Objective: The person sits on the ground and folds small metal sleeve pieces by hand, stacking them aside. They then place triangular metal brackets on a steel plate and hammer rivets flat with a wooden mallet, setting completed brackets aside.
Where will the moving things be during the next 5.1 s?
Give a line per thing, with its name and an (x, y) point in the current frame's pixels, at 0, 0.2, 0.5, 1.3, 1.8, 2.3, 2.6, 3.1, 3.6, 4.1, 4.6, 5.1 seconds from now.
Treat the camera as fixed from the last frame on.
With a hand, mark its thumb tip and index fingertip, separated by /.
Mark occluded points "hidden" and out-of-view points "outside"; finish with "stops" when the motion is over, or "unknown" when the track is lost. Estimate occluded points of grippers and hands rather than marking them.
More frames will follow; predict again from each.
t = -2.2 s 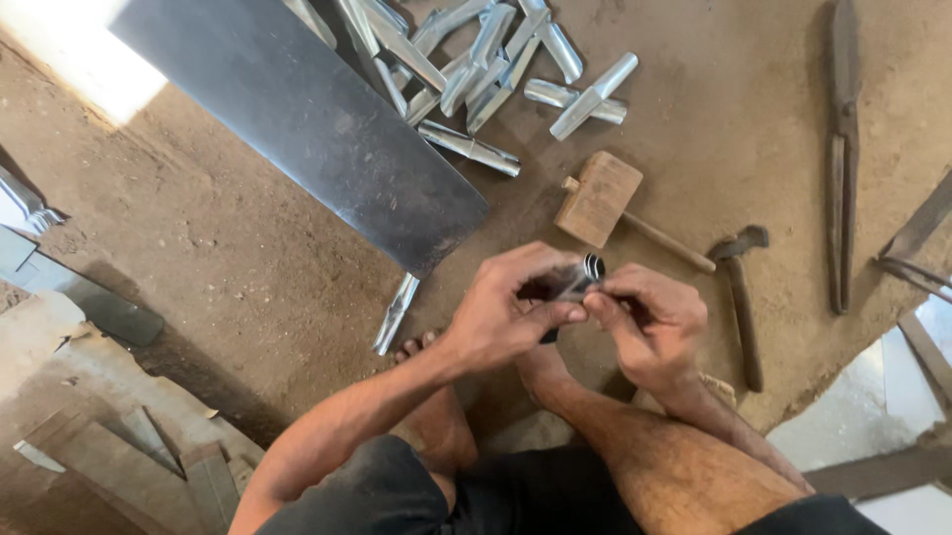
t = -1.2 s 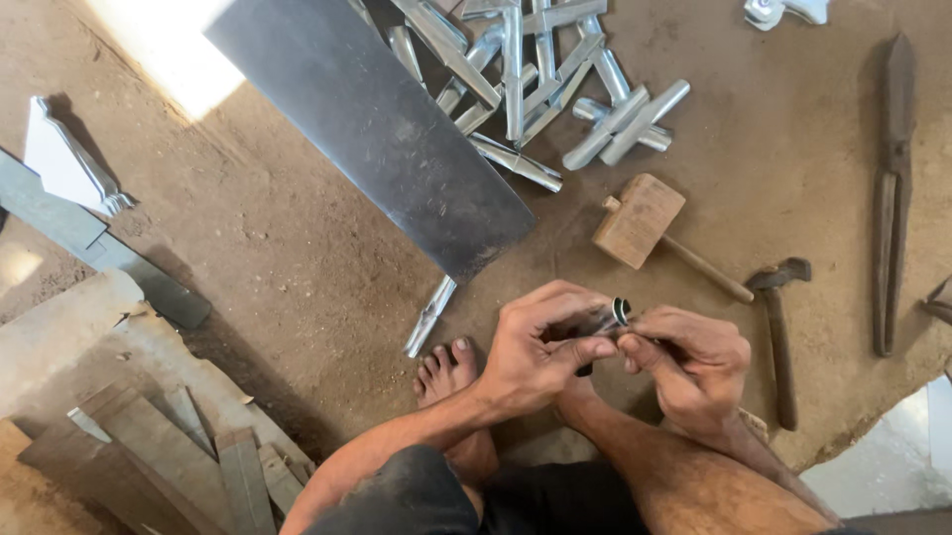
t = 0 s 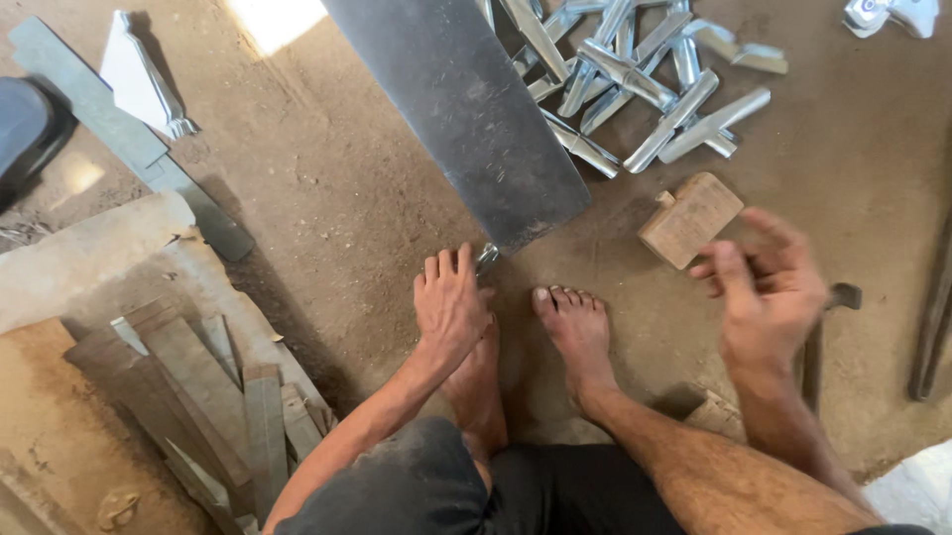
shiny folded metal sleeve: (485, 259) (494, 268) (513, 287) (567, 291) (601, 245) (551, 259) (566, 331) (574, 288) (682, 283) (562, 278) (584, 299) (791, 277)
left hand: (493, 290)/(472, 246) (491, 296)/(478, 251) (528, 277)/(513, 269) (595, 298)/(572, 273) (561, 340)/(546, 317) (567, 252)/(576, 259) (575, 344)/(563, 318) (504, 259)/(514, 214) (550, 340)/(554, 312) (567, 292)/(572, 256) (592, 330)/(593, 282) (695, 139)/(672, 138)
right hand: (721, 238)/(748, 205) (618, 290)/(618, 266) (574, 337)/(558, 304) (611, 320)/(600, 319) (638, 287)/(625, 295) (585, 349)/(591, 327) (590, 340)/(580, 310) (620, 307)/(605, 308) (654, 300)/(643, 294) (606, 310)/(601, 298) (602, 317)/(609, 307) (811, 297)/(813, 306)

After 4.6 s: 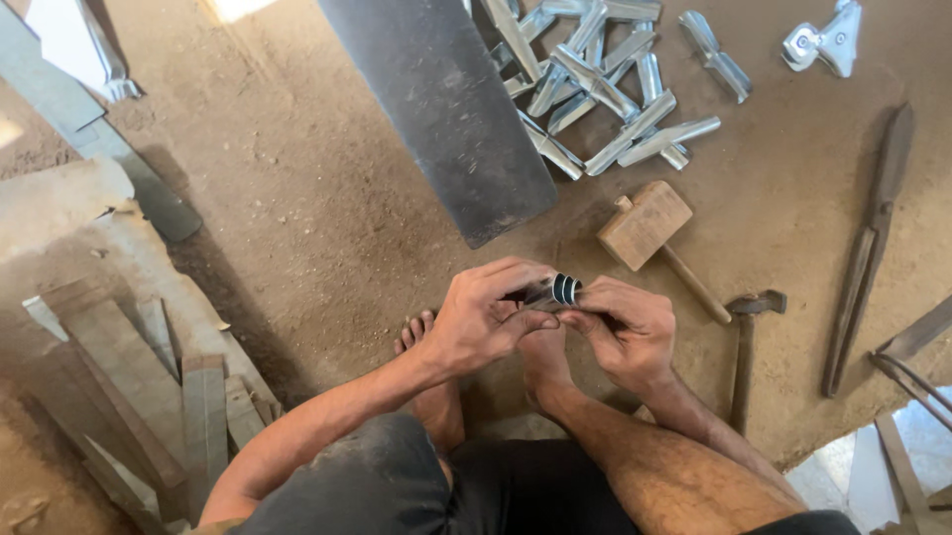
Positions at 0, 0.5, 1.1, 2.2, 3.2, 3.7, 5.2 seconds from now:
shiny folded metal sleeve: (550, 291) (722, 279) (649, 293) (589, 308) (610, 73) stops
triangular riveted metal bracket: (823, 42) (823, 42) (823, 42) (823, 42) (823, 42) (828, 36) (823, 65)
triangular riveted metal bracket: (823, 42) (823, 42) (823, 42) (823, 42) (823, 42) (828, 36) (823, 65)
left hand: (555, 324)/(558, 277) (660, 144)/(637, 142) (655, 268)/(666, 219) (602, 324)/(618, 299) (611, 175)/(629, 45) (476, 400)/(475, 351) (504, 372)/(495, 343)
right hand: (564, 312)/(571, 302) (752, 297)/(752, 305) (688, 299)/(692, 297) (624, 320)/(620, 316) (712, 144)/(735, 110) (818, 65)/(833, 0) (803, 92)/(815, 31)

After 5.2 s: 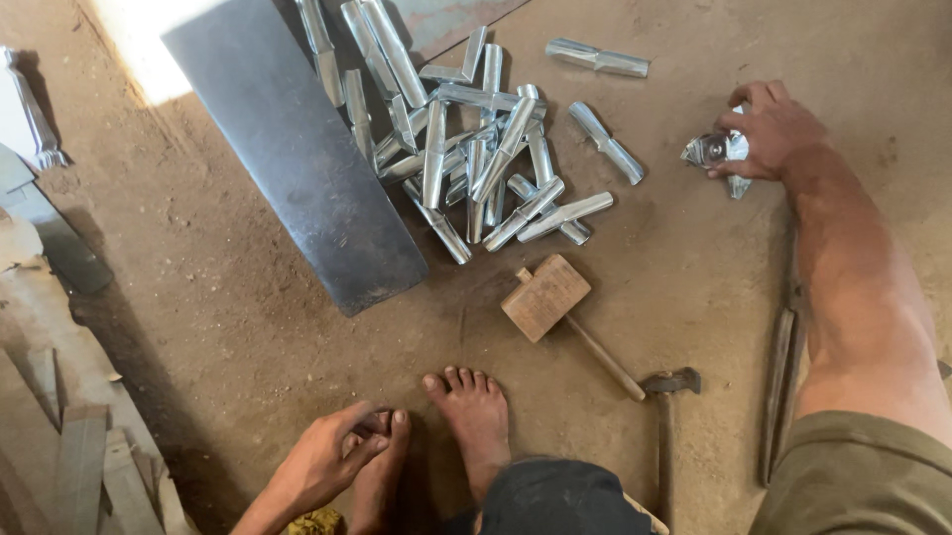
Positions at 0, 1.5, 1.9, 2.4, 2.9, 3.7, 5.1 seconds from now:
triangular riveted metal bracket: (718, 152) (729, 170) (724, 181) (435, 334) (287, 334) (280, 332) (399, 341)
triangular riveted metal bracket: (718, 152) (729, 174) (724, 184) (435, 337) (286, 334) (281, 335) (269, 351)
left hand: (386, 441)/(387, 409) (403, 437)/(406, 401) (405, 437)/(409, 400) (446, 371)/(428, 324) (292, 337)/(286, 316) (284, 344)/(255, 320) (376, 355)/(379, 338)
right hand: (702, 176)/(708, 122) (698, 177)/(739, 155) (690, 184)/(733, 170) (432, 353)/(456, 327) (446, 345)/(446, 316) (548, 347)/(552, 328) (434, 345)/(434, 333)

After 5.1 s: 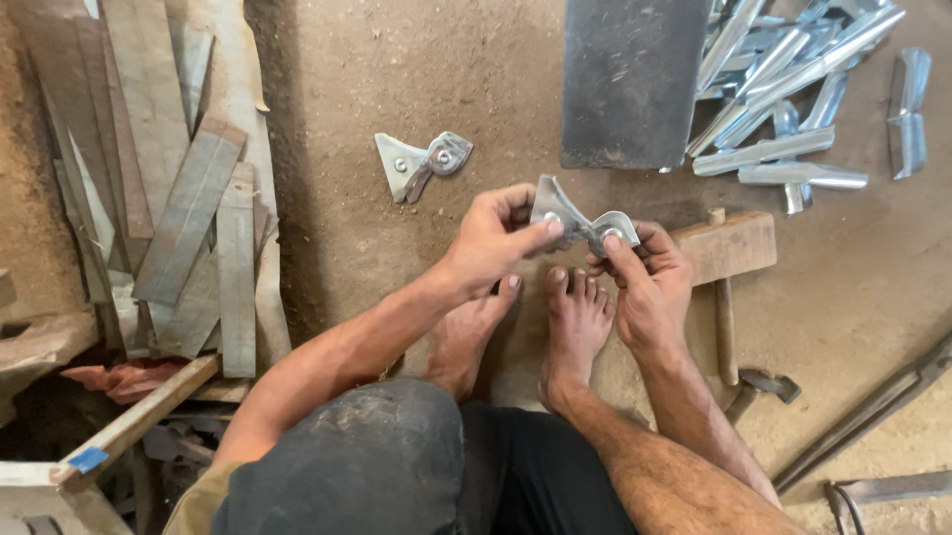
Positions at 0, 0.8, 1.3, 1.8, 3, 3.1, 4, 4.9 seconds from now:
triangular riveted metal bracket: (580, 221) (548, 185) (545, 181) (561, 170) (572, 159) (571, 141) (533, 93) (570, 94)
wooden mallet: (724, 251) (800, 249) (652, 129) (710, 117) (621, 137) (654, 81) (641, 149) (713, 138)
left hand: (562, 223)/(568, 207) (547, 166)/(571, 141) (549, 163)/(575, 140) (549, 155)/(565, 119) (562, 121)/(571, 94) (559, 118)/(566, 89) (535, 120)/(523, 111) (550, 115)/(542, 101)
right hand: (615, 244)/(615, 230) (723, 369)/(725, 347) (699, 271)/(712, 248) (722, 260)/(743, 242) (674, 246)/(695, 222) (698, 246)/(708, 226) (682, 267)/(707, 244) (717, 281)/(736, 265)

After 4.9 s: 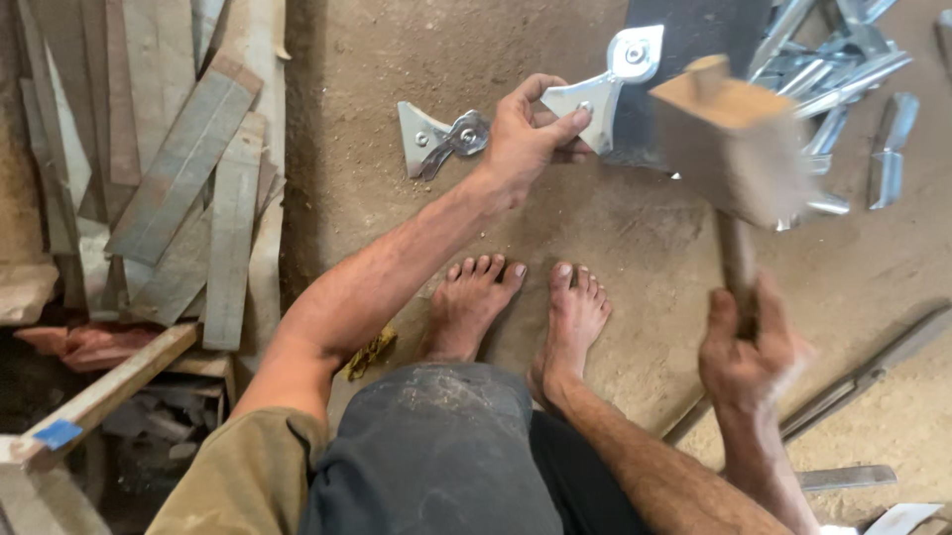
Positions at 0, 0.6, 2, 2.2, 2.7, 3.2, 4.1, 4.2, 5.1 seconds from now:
triangular riveted metal bracket: (605, 89) (600, 120) (609, 143) (600, 182) (597, 181) (595, 183) (568, 174) (569, 171) (577, 222)
wooden mallet: (729, 152) (708, 166) (781, 166) (759, 164) (652, 151) (661, 176) (654, 150) (688, 122) (679, 42)
left hand: (584, 108)/(574, 92) (578, 145)/(567, 130) (620, 105)/(616, 83) (580, 157)/(579, 145) (581, 153)/(576, 146) (585, 146)/(582, 138) (587, 144)/(595, 114) (588, 142)/(595, 109) (563, 223)/(575, 186)
right hand: (720, 287)/(736, 274) (706, 301)/(723, 292) (721, 303)/(730, 284) (711, 296)/(717, 284) (678, 275)/(696, 254) (694, 277)/(716, 256) (690, 276)/(709, 255) (705, 273)/(726, 256) (581, 238)/(582, 232)

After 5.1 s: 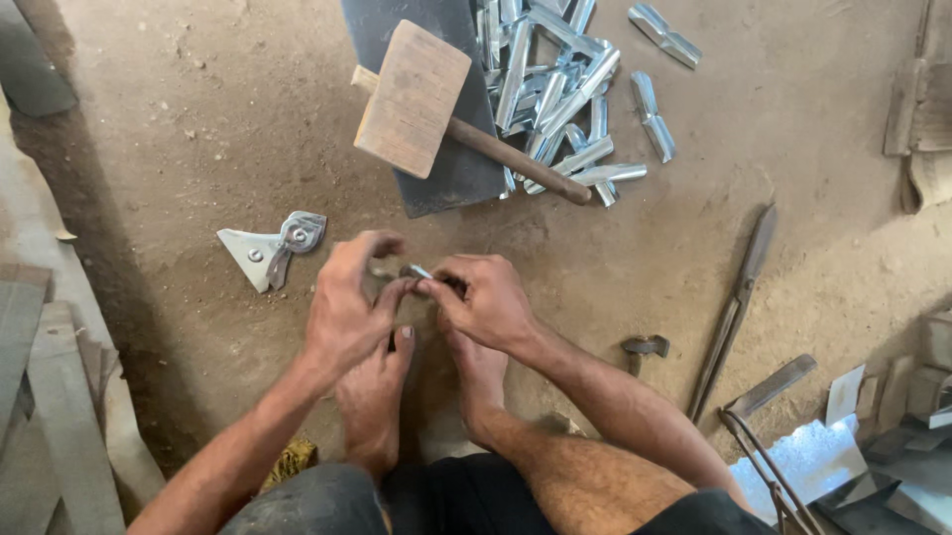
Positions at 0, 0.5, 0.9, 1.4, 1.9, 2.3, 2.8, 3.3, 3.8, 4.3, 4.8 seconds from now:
triangular riveted metal bracket: (416, 273) (393, 223) (360, 185) (371, 176) (375, 178) (371, 175) (385, 190) (402, 194) (388, 190) (401, 198) (398, 147)
wooden mallet: (421, 104) (421, 104) (426, 102) (524, 160) (518, 218) (477, 230) (519, 207) (523, 193) (497, 234) (532, 206) (580, 179)
left hand: (403, 279)/(395, 245) (407, 244)/(408, 241) (381, 197)/(378, 196) (394, 189)/(394, 187) (399, 188)/(400, 188) (396, 187)/(400, 190) (407, 208)/(407, 205) (419, 223)/(416, 216) (409, 218)/(406, 217) (420, 219)/(415, 219) (424, 176)/(414, 173)
right hand: (427, 285)/(428, 278) (424, 265)/(430, 258) (522, 188)/(543, 163) (567, 287)/(574, 284) (550, 298)/(563, 291) (541, 299)/(561, 296) (556, 292)/(571, 294) (575, 298)/(591, 306) (565, 298)/(579, 296) (578, 298)/(593, 306) (584, 293)/(584, 313)

